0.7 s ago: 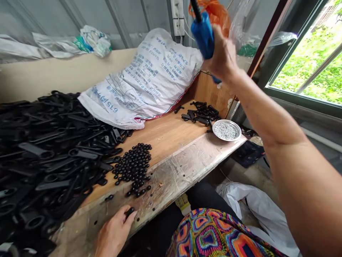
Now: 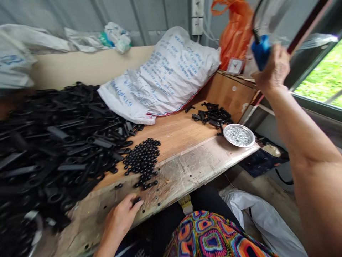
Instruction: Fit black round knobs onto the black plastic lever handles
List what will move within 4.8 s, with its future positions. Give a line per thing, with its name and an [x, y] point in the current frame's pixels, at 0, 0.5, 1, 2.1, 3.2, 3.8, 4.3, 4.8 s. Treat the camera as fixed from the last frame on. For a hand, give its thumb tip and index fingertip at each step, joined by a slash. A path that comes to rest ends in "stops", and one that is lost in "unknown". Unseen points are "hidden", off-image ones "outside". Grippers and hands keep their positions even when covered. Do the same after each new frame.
black plastic lever handle: hidden hidden hidden [168, 180] [156, 203] [155, 199] [165, 193] [168, 188]
black round knob: hidden hidden hidden [186, 173] hidden [169, 193] [176, 185] [173, 185]
left hand: [140, 198]/[138, 196] [136, 200]/[131, 192] [91, 188]/[95, 184] [173, 186]/[173, 176] [162, 191]/[164, 182] [166, 191]/[166, 181] [170, 190]/[168, 180] [171, 189]/[168, 175]
right hand: [261, 63]/[273, 64] [160, 184]/[157, 182] [157, 182]/[157, 183] [189, 176]/[183, 171] [178, 221]/[168, 222] [171, 199]/[165, 195] [178, 190]/[173, 184] [174, 187]/[170, 184]

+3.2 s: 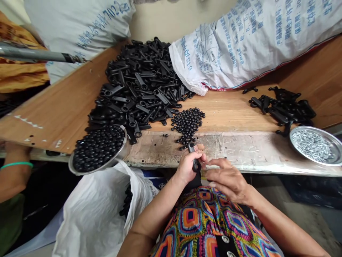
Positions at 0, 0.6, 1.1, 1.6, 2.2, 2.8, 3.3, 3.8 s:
black plastic lever handle: [194, 160] [197, 157] [205, 157] [207, 155] [216, 153] [217, 154] [280, 115] hidden
black round knob: hidden [211, 158] [218, 156] [216, 154] hidden hidden hidden hidden
left hand: [203, 154]/[204, 148] [210, 155]/[208, 148] [211, 157]/[210, 149] [209, 157]/[211, 145] [211, 155]/[212, 150] [214, 156]/[213, 153] [199, 157]/[195, 144] [194, 158]/[192, 150]
right hand: [213, 184]/[204, 178] [211, 164]/[208, 158] [219, 160]/[217, 153] [217, 156]/[213, 152] [229, 144]/[230, 131] [216, 156]/[212, 149] [279, 105]/[282, 100] [251, 89]/[255, 86]

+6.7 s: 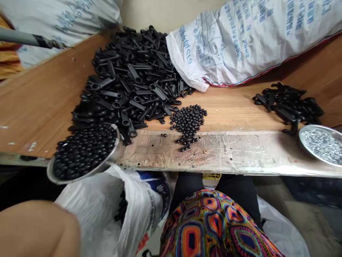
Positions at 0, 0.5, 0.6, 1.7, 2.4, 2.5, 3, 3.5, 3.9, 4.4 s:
black plastic lever handle: hidden hidden hidden [215, 157] [211, 150] [214, 146] [227, 144] [231, 152] [230, 153] [225, 151]
black round knob: hidden hidden hidden [245, 147] [249, 155] [250, 154] [251, 152] [244, 154] [239, 156] hidden

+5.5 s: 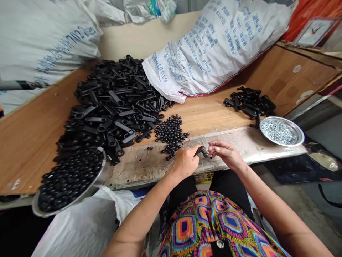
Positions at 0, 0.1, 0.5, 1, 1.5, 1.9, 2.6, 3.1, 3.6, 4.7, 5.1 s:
black plastic lever handle: [201, 151] [202, 150] [213, 139] hidden hidden hidden hidden hidden hidden hidden hidden
black plastic lever handle: hidden hidden hidden hidden hidden hidden [150, 129] [197, 151] [194, 152] [197, 155] [200, 158]
black round knob: hidden hidden hidden hidden hidden hidden [216, 147] [211, 150] [207, 156] [206, 155] [209, 158]
left hand: [195, 155]/[203, 148] [196, 155]/[205, 148] [198, 153]/[193, 135] [137, 150]/[133, 147] [125, 151]/[123, 148] [129, 148]/[130, 145] [158, 133]/[158, 129] [200, 157]/[201, 156] [202, 155]/[204, 154] [200, 159]/[202, 155] [198, 163]/[199, 152]
right hand: [217, 147]/[212, 143] [214, 153]/[209, 147] [221, 138]/[218, 135] [238, 118]/[238, 114] [188, 139]/[183, 138] [191, 140]/[189, 139] [220, 149]/[214, 145] [215, 151]/[210, 147] [206, 161]/[204, 156] [204, 160]/[204, 152] [207, 162]/[206, 156]

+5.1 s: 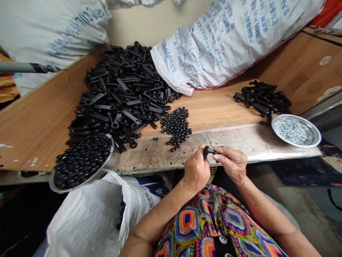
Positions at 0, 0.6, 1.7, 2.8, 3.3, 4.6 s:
black plastic lever handle: [206, 152] [213, 149] hidden hidden hidden hidden
black plastic lever handle: hidden hidden hidden hidden [161, 130] [207, 142]
black round knob: hidden hidden hidden hidden [194, 135] [225, 144]
left hand: [204, 157]/[205, 146] [206, 151]/[208, 144] [159, 143]/[157, 137] [145, 119]/[149, 116] [166, 119]/[168, 115] [206, 148]/[205, 148]
right hand: [213, 157]/[213, 150] [224, 139]/[223, 127] [285, 93]/[298, 82] [197, 137]/[195, 137] [195, 138]/[193, 136] [228, 145]/[224, 144]

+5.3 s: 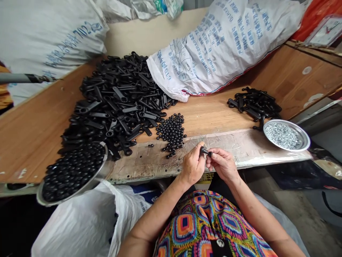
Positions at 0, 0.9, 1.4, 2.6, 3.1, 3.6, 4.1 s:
left hand: [201, 155]/[205, 143] [199, 156]/[200, 143] [202, 154]/[204, 148] [161, 152]/[160, 145] [124, 143]/[126, 140] [139, 134]/[136, 133] [145, 134]/[148, 132]
right hand: [212, 155]/[209, 153] [206, 156]/[205, 155] [225, 130]/[218, 122] unknown

